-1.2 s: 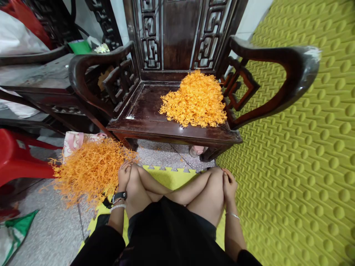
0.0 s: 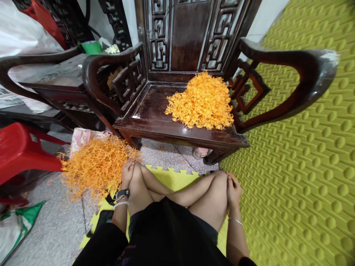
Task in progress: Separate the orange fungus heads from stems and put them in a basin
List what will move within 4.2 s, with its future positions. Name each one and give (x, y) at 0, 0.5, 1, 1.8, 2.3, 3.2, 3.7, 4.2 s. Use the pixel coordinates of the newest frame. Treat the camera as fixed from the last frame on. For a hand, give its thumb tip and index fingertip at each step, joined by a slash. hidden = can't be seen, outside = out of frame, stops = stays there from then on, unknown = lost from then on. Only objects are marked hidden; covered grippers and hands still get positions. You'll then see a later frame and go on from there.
stainless steel basin: hidden hidden hidden hidden hidden (63, 208) (121, 190) (171, 187)
right hand: (229, 177)/(225, 174) (229, 177)/(225, 174) (229, 177)/(225, 174) (229, 177)/(225, 174) (228, 177)/(225, 175) (213, 171)/(214, 171) (169, 166)/(168, 156) (206, 175)/(205, 164)

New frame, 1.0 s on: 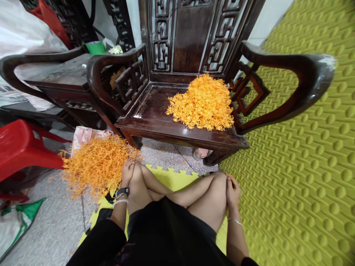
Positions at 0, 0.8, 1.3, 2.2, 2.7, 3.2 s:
stainless steel basin: hidden hidden hidden (64, 205) (121, 189) (170, 187)
right hand: (228, 178)/(225, 175) (228, 178)/(225, 175) (228, 178)/(225, 176) (213, 172)/(213, 171) (170, 165)/(169, 156) (206, 175)/(205, 165)

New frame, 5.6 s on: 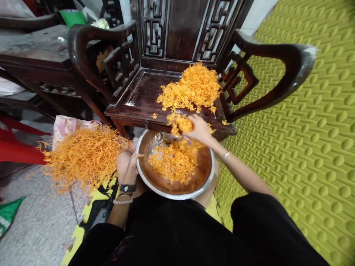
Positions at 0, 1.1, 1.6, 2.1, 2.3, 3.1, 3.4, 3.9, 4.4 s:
heap of orange fungus heads: (191, 92) hidden hidden (171, 164) (173, 165) stops

